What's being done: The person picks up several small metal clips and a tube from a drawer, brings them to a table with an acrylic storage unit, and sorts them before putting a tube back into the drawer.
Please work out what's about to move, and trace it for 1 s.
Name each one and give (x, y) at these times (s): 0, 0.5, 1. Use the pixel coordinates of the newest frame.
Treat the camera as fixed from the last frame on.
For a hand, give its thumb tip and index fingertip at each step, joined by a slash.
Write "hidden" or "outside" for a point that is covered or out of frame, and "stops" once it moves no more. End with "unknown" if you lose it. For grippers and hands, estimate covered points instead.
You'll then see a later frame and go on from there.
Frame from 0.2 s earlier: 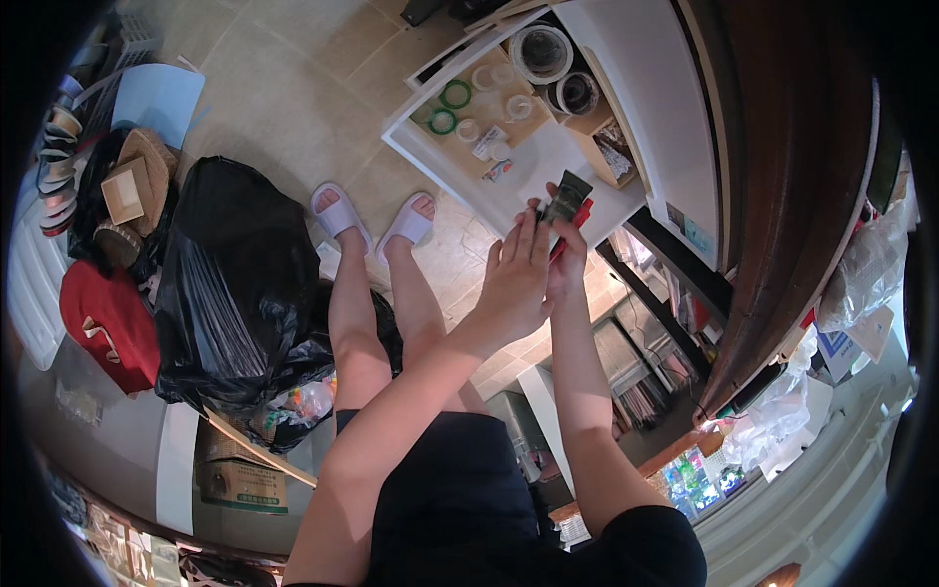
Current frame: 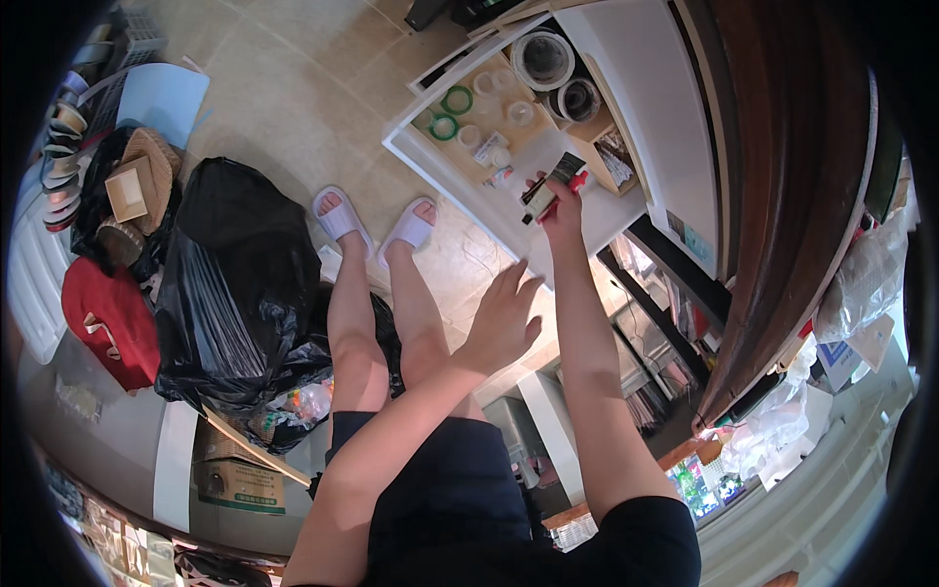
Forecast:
bunch of dark green and red tubes: (555, 186) (553, 161) (551, 193)
left hand: (534, 319)/(540, 276) (437, 353)/(435, 333) (420, 365)/(418, 348)
right hand: (548, 184)/(552, 170) (561, 177)/(591, 178) (556, 209)/(549, 181)

